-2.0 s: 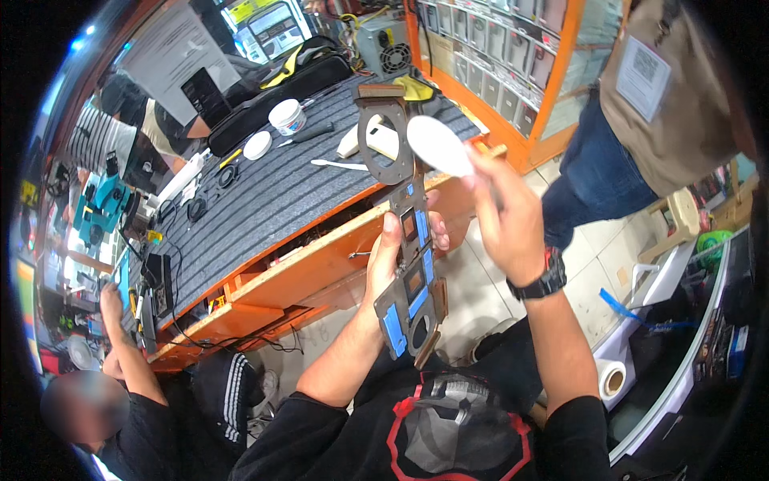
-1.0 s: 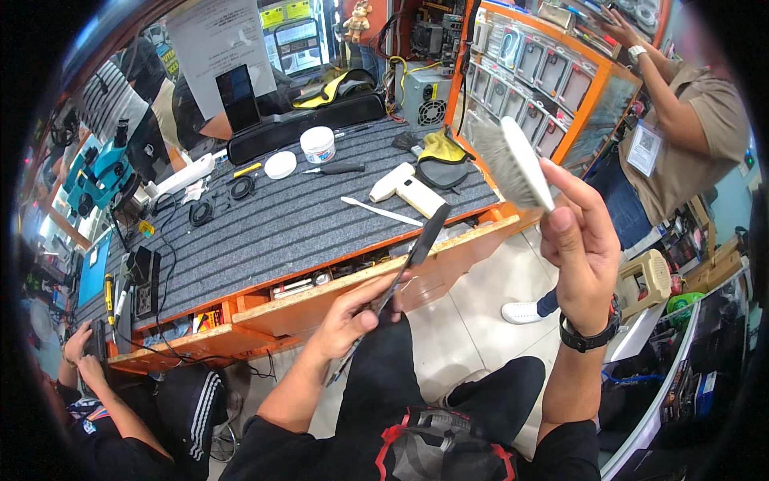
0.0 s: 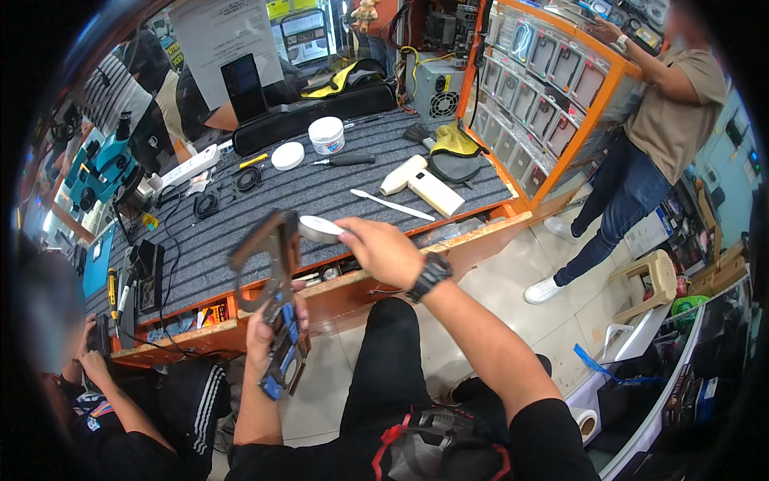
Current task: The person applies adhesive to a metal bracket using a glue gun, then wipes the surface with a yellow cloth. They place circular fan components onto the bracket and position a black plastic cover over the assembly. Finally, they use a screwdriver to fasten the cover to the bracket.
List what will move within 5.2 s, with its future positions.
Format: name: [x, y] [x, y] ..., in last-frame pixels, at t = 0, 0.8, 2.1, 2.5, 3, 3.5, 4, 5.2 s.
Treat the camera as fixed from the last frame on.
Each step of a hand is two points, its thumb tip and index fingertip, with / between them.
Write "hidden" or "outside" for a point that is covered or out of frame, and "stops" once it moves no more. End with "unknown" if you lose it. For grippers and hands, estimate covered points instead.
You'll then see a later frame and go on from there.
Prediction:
metal laptop heatsink bracket with blue pads: [279, 307] [342, 251] [537, 259] [526, 256] [506, 244] [481, 228] [471, 223] [210, 263]
white oval cleaning brush: [330, 230] [469, 138] [610, 220] [600, 213] [594, 247] [543, 307] [536, 315] [331, 211]
left hand: [259, 329]/[299, 284] [303, 233]/[393, 234] [509, 231]/[573, 258] [494, 228]/[565, 251] [474, 207]/[551, 222] [441, 178]/[525, 173] [429, 174]/[515, 164] [150, 263]/[211, 193]
right hand: [346, 234]/[344, 225] [485, 167]/[471, 128] [601, 249]/[601, 215] [594, 241]/[591, 207] [589, 275]/[590, 242] [546, 331]/[542, 304] [538, 337]/[534, 312] [348, 213]/[346, 203]

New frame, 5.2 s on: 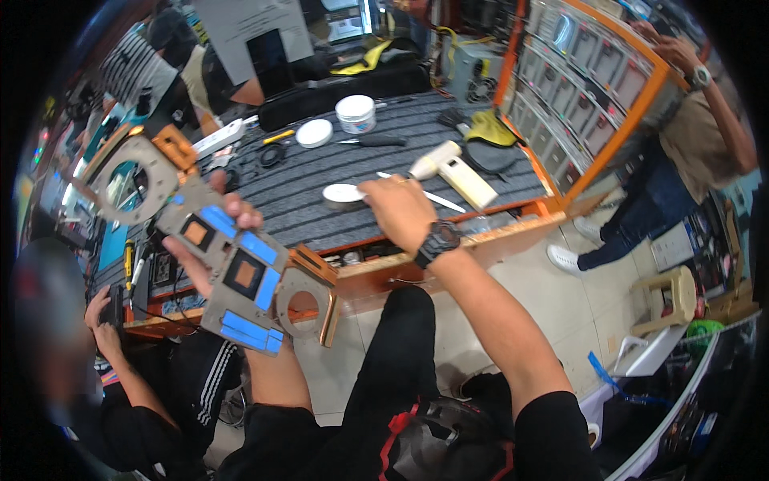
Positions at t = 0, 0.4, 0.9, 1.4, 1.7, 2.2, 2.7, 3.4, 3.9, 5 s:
metal laptop heatsink bracket with blue pads: [219, 247] [269, 223] [437, 227] [581, 282] [582, 344] [584, 374] [592, 380] [602, 382] [602, 381] [616, 383]
cream handheld air blower gun: [454, 171] [448, 170] [617, 255] [649, 350] [640, 365] [633, 389] [634, 414] [630, 416] [636, 415] [639, 429]
left hand: [156, 247]/[222, 175] [227, 196]/[301, 171] [414, 169]/[490, 195] [601, 238]/[614, 287] [613, 319]/[602, 355] [624, 363]/[598, 395] [623, 385]/[594, 407] [631, 381]/[604, 407] [632, 378]/[603, 407] [636, 385]/[612, 393]
right hand: [369, 198]/[367, 187] [457, 193]/[472, 163] [600, 269]/[599, 247] [654, 371]/[647, 342] [614, 383]/[648, 371] [608, 397]/[637, 398] [614, 421]/[637, 421] [610, 425]/[634, 423] [614, 425]/[640, 423] [630, 439]/[633, 430]

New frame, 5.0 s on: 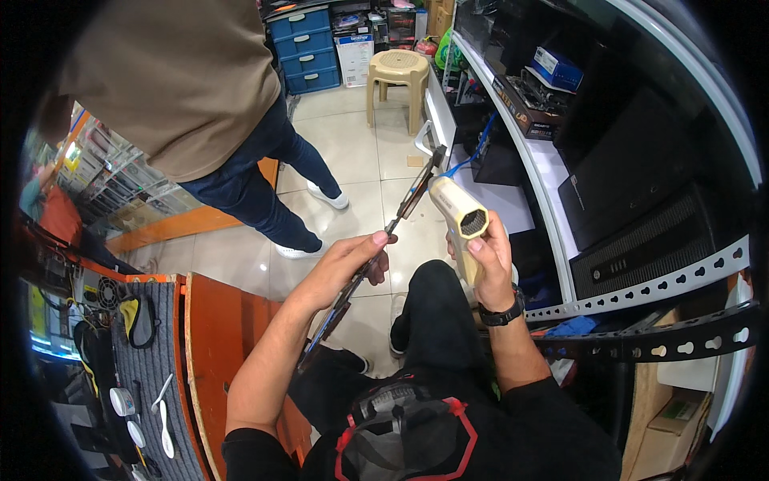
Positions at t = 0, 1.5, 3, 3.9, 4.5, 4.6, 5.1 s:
metal laptop heatsink bracket with blue pads: [373, 255] [373, 248] [362, 256] [322, 257] [326, 262] stops
cream handheld air blower gun: [463, 220] [466, 227] [440, 239] [370, 301] [371, 319] [370, 306] [367, 308]
left hand: [380, 230]/[395, 250] [381, 251]/[383, 235] [364, 227]/[390, 241] [296, 193]/[324, 208] [302, 199]/[328, 218] stops
right hand: [469, 240]/[464, 224] [472, 251]/[468, 228] [452, 258]/[442, 236] [382, 309]/[375, 301] [382, 321]/[378, 321] [382, 307]/[378, 308] [379, 311]/[374, 315]

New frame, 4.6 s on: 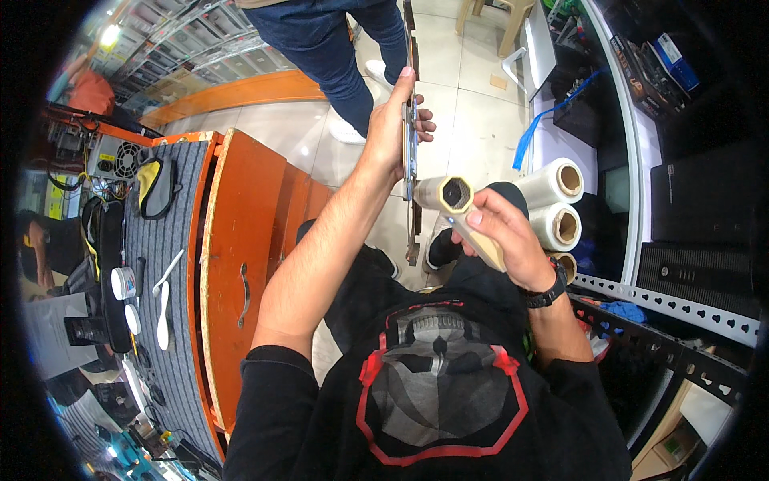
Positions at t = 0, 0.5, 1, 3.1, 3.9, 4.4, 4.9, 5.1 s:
metal laptop heatsink bracket with blue pads: [410, 144] [405, 146] [398, 147] [381, 137] [372, 139] [382, 147] [373, 147] [375, 147]
cream handheld air blower gun: [454, 207] [450, 209] [441, 233] [421, 251] [448, 233] [435, 243] [455, 218] [449, 226]
left hand: [407, 68]/[422, 103] [403, 70]/[418, 104] [394, 64]/[414, 99] [340, 59]/[424, 78] [275, 57]/[417, 34] [280, 51]/[432, 40] [265, 75]/[424, 38] [280, 79]/[425, 42]
right hand: [471, 213]/[460, 213] [465, 216]/[453, 219] [459, 237]/[448, 237] [438, 285]/[448, 240] [475, 232]/[452, 238] [459, 244]/[439, 248] [478, 220]/[460, 226] unknown

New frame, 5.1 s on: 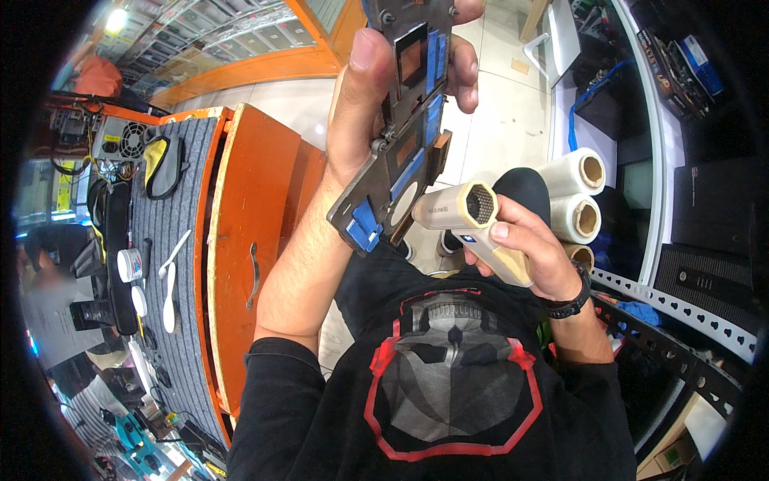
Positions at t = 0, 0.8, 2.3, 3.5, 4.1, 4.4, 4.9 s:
metal laptop heatsink bracket with blue pads: [402, 120] [387, 115] [361, 103] [358, 99] [365, 102] [365, 105] [316, 102]
cream handheld air blower gun: [474, 211] [448, 243] [498, 208] [468, 233] [456, 238] [464, 221] [522, 211]
left hand: [294, 37]/[458, 12] [276, 25]/[436, 0] [274, 31]/outside [271, 29]/outside [255, 41]/outside [265, 38]/outside [240, 54]/[341, 14]

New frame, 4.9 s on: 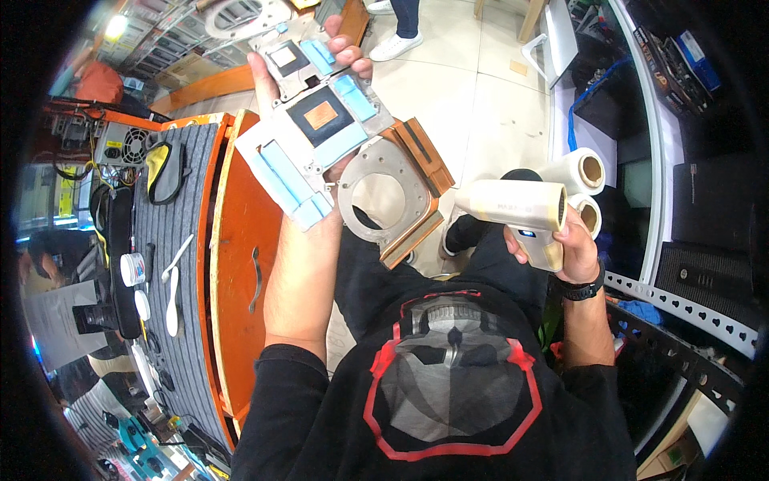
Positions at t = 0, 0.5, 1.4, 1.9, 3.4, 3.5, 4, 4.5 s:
metal laptop heatsink bracket with blue pads: [315, 108] [324, 105] [333, 108] [329, 109] [430, 140] [435, 141] [428, 134] [441, 167]
cream handheld air blower gun: [520, 213] [504, 274] [532, 235] [535, 220] [611, 125] [621, 119] [624, 133] [692, 98]
left hand: [240, 62]/[338, 21] [264, 83]/[322, 51] [278, 82]/[337, 49] [278, 49]/[370, 9] [347, 100]/[512, 146] [350, 100]/[517, 150] [340, 101]/[515, 155] [434, 213]/[448, 125]
right hand: [561, 228]/[508, 198] [503, 316]/[505, 250] [558, 277]/[525, 217] [586, 228]/[510, 214] [653, 153]/[576, 106] [661, 148]/[588, 94] [666, 163]/[588, 114] [732, 141]/[673, 73]

